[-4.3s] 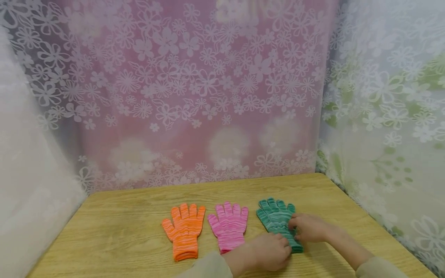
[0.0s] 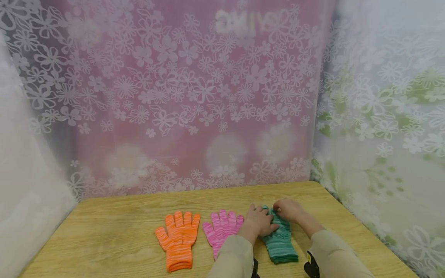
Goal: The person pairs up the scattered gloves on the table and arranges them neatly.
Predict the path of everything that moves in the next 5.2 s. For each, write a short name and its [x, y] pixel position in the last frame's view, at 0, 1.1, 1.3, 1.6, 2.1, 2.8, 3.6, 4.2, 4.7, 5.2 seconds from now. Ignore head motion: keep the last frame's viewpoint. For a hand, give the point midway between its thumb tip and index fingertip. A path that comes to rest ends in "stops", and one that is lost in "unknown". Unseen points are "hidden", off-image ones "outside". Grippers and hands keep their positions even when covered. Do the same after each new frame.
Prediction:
left hand: [280, 220] [278, 222] [278, 222] [278, 220] [280, 246] [281, 262] stops
right hand: [279, 212] [280, 211] [280, 211] [281, 209] [279, 208] [270, 211] [271, 211] [276, 221] [277, 215] [278, 217]

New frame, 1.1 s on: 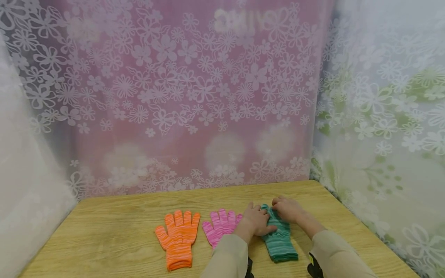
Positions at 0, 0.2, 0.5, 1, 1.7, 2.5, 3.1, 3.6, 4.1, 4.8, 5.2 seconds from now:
left hand: [277, 221] [277, 221] [278, 219] [280, 245] [281, 260] stops
right hand: [279, 210] [280, 210] [281, 208] [278, 207] [270, 210] [271, 210] [276, 220] [276, 214] [277, 216] [286, 215] [284, 211]

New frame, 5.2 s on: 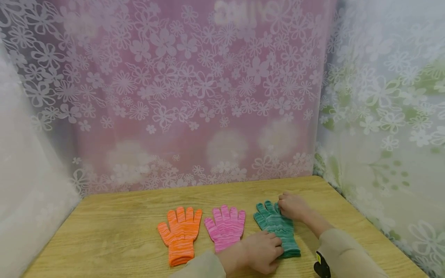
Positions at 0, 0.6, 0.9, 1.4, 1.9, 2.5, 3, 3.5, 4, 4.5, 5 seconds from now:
right hand: [287, 208] [287, 209] [292, 207] [291, 207] [293, 205] [292, 212] [280, 206] [274, 208] [273, 207] [267, 206] [265, 207]

